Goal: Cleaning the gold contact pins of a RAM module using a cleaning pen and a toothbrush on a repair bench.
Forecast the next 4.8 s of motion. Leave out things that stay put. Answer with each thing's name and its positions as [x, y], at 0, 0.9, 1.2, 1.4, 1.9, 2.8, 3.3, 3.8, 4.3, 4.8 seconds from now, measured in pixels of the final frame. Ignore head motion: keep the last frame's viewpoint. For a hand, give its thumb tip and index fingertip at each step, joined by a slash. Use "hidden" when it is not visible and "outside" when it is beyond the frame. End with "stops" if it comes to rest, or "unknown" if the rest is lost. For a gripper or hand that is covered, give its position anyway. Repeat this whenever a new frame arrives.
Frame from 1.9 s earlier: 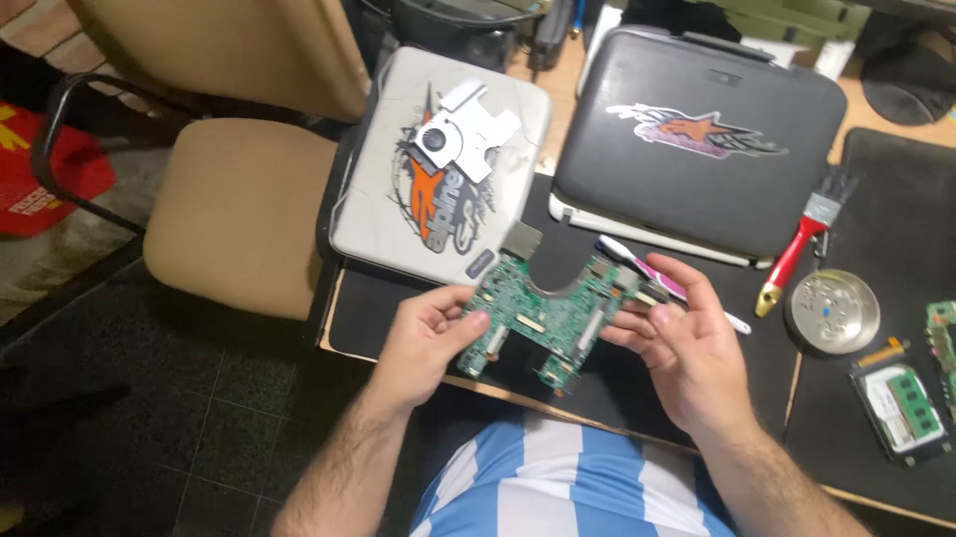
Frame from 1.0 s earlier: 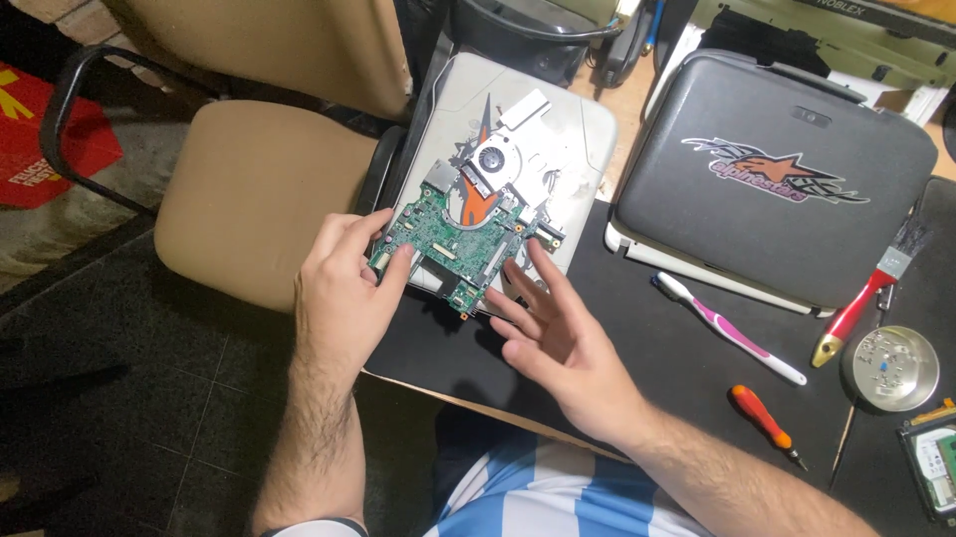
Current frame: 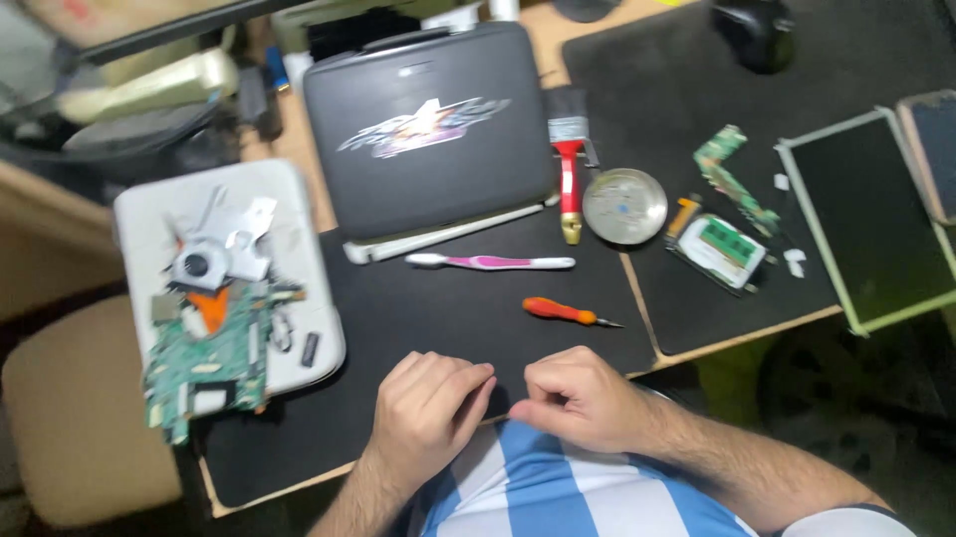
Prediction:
pink and white toothbrush: [490, 263] [518, 272] [527, 274] [529, 276] [515, 276] [510, 275] [510, 275] [510, 275] [536, 273] [538, 264]
small orange screwdriver: [568, 312] [582, 291] [550, 275] [539, 271] [528, 262] [521, 258] stops
small green and silver circuit card: hidden hidden hidden hidden hidden hidden hidden [562, 302] [492, 271] [480, 257]
left hand: [489, 375]/[485, 376] [573, 288]/[574, 275] [550, 271]/[553, 259] [539, 270]/[547, 256] [549, 278]/[555, 259] [578, 299]/[579, 289] [579, 300]/[576, 295] [560, 304]/[561, 298] [489, 274]/[488, 267] [474, 260]/[483, 260]
right hand: [508, 410]/[559, 408] [621, 306]/[616, 288] [624, 313]/[620, 303] [636, 326]/[631, 326] [748, 293]/[772, 265] [781, 305]/[744, 284] [756, 295]/[757, 288] [566, 316]/[571, 303] [545, 255]/[543, 249] [510, 290]/[507, 278]

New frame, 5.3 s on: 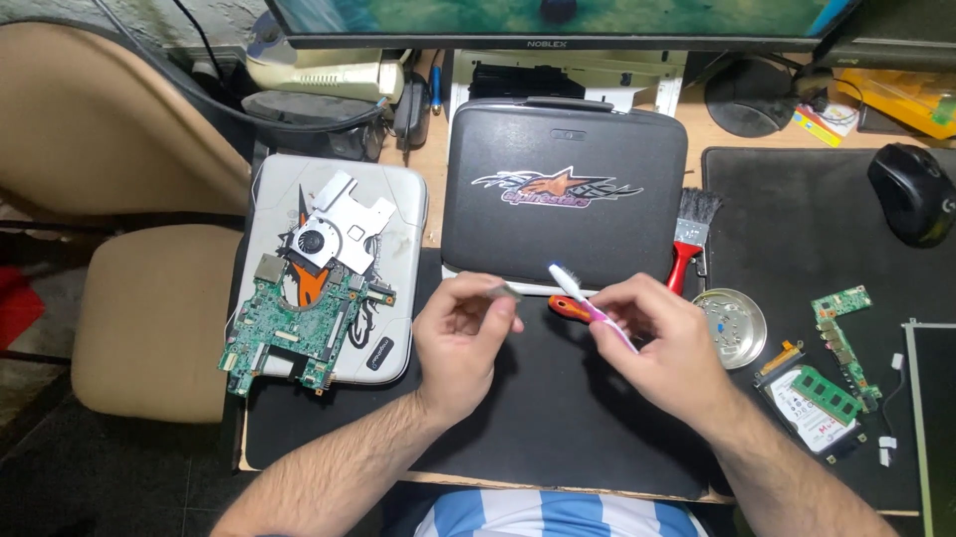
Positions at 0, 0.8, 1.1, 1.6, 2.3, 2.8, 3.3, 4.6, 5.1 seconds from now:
pink and white toothbrush: [600, 316] [576, 320] [572, 323] [570, 323] [573, 326] [570, 326] stops
small green and silver circuit card: [506, 291] [526, 290] [525, 293] [530, 296] [530, 294] [523, 289] [531, 299] [533, 301] [520, 289]
left hand: [506, 299]/[501, 291] [529, 294]/[533, 280] [529, 298]/[535, 287] [535, 306]/[539, 295] [530, 299]/[537, 290] [522, 293]/[528, 284] [529, 299]/[535, 291] [538, 307]/[540, 293] [525, 293]/[528, 280]
right hand: [595, 325]/[590, 301] [578, 327]/[575, 307] [574, 328]/[573, 313] [572, 328]/[570, 317] stops

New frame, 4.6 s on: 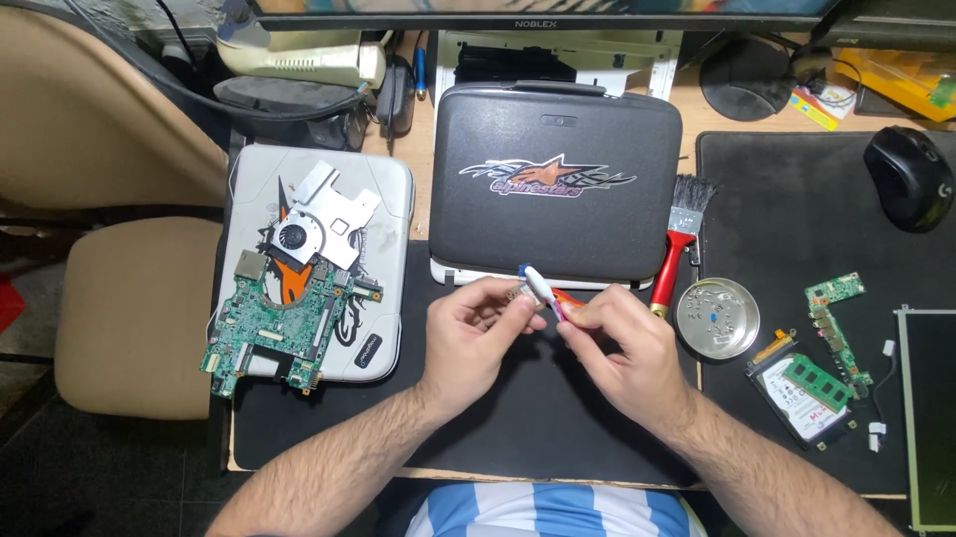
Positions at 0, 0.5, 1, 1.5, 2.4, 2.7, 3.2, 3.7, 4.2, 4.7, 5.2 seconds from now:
small green and silver circuit card: [524, 295] [511, 283] [510, 279] [526, 292] [510, 280] [512, 282] [520, 285] [526, 296] [516, 285] [520, 282] [536, 300]
left hand: [530, 301]/[532, 287] [516, 287]/[519, 274] [511, 284]/[514, 271] [526, 297]/[529, 285] [514, 287]/[519, 274] [515, 288]/[520, 275] [518, 290]/[522, 277] [527, 301]/[528, 285] [518, 289]/[522, 278] [513, 289]/[518, 278] [536, 306]/[539, 292]

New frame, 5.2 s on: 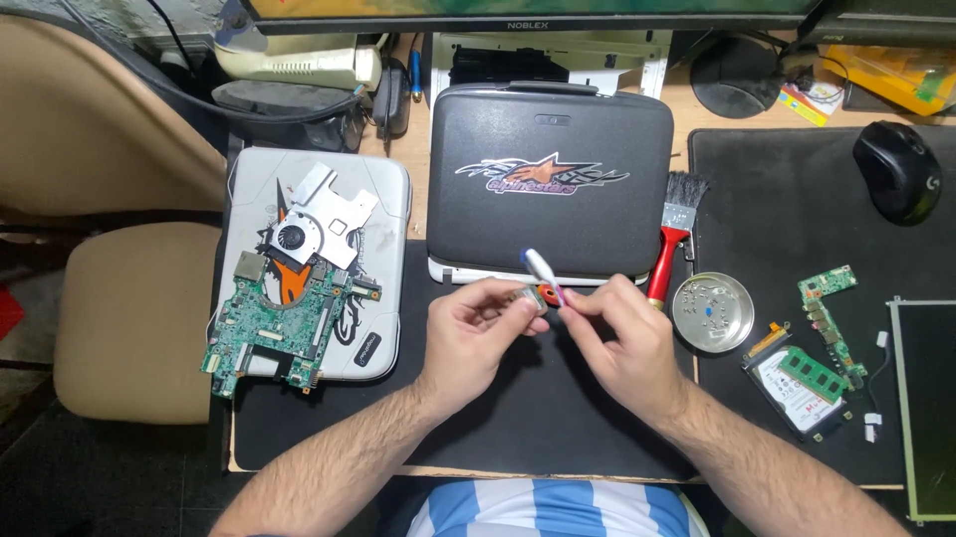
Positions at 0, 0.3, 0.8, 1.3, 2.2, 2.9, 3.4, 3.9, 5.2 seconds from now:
pink and white toothbrush: [563, 301] [561, 307] [562, 313] [590, 309] [559, 310] [554, 310] [569, 306] [553, 311] [553, 308]
small green and silver circuit card: [532, 297] [524, 291] [525, 287] [555, 312] [512, 276] [505, 277] [500, 273] [511, 282] [508, 282]
left hand: [532, 303]/[534, 289] [524, 295]/[527, 280] [521, 293]/[525, 279] [541, 321]/[565, 311] [517, 285]/[519, 262] [509, 281]/[511, 265] [502, 277]/[503, 262] [517, 289]/[518, 272] [515, 289]/[513, 272]
right hand: [563, 305]/[565, 300] [561, 309]/[562, 302] [563, 315]/[564, 308] [573, 328]/[591, 304] [564, 317]/[561, 300] [555, 317]/[556, 313] [572, 308]/[570, 306] [555, 318]/[554, 312] [556, 316]/[556, 314]

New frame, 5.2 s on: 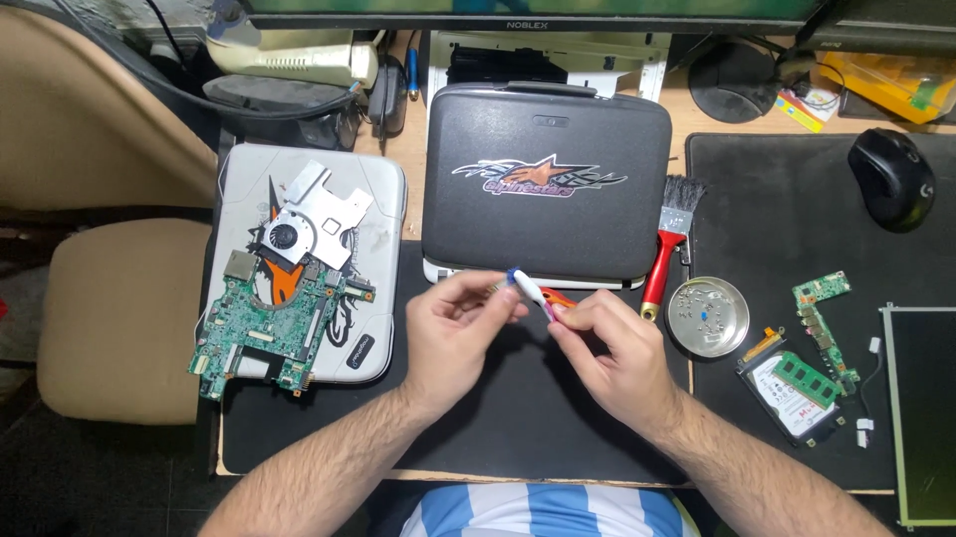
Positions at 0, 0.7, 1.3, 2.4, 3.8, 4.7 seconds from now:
pink and white toothbrush: [550, 313] [550, 314] [552, 318] [552, 318] [558, 306] [592, 326]
small green and silver circuit card: [505, 286] [506, 284] [508, 288] [506, 284] [505, 284] [547, 337]
left hand: [511, 294]/[509, 276] [510, 291]/[511, 275] [513, 296]/[514, 277] [512, 289]/[515, 275] [503, 287]/[504, 271] [546, 327]/[552, 348]

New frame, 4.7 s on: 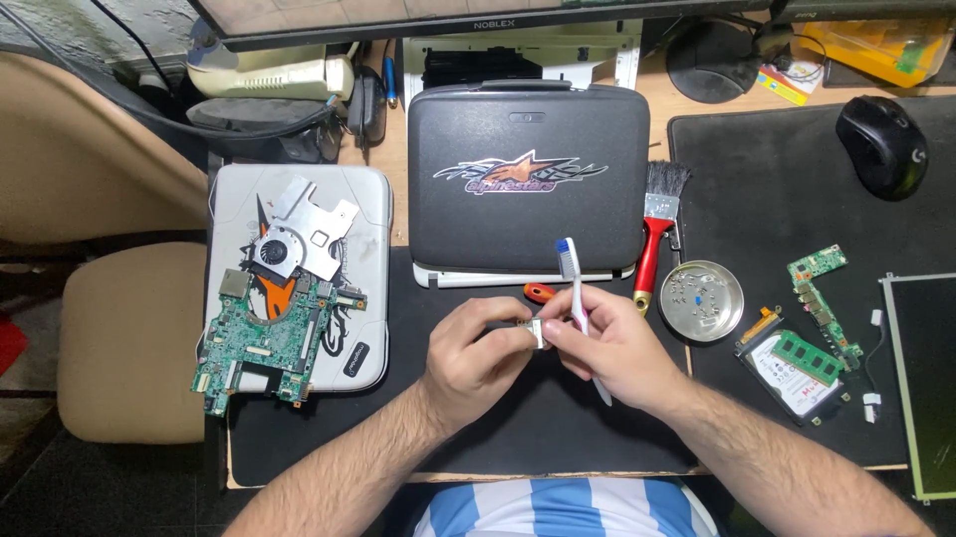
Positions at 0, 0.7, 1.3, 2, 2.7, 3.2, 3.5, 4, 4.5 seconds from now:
pink and white toothbrush: [581, 319] [568, 305] [545, 308] [539, 309] [543, 309] [543, 311] [546, 307] [576, 306] [547, 327]
small green and silver circuit card: [535, 333] [507, 285] [510, 288] [492, 277] [508, 292] [506, 290] [511, 294] [487, 323] [462, 354]
left hand: [531, 323]/[537, 343] [506, 292]/[505, 274] [513, 293]/[515, 276] [490, 282]/[491, 267] [510, 296]/[511, 279] [508, 292]/[510, 275] [512, 299]/[516, 281] [543, 333]/[544, 312] [472, 360]/[453, 344]
right hand: [552, 326]/[540, 317] [562, 306]/[542, 273] [550, 313]/[547, 298] [543, 316]/[542, 312] [544, 310]/[545, 310] [542, 315]/[548, 314] [547, 311]/[551, 307] [563, 316]/[585, 294] [542, 335]/[555, 319]

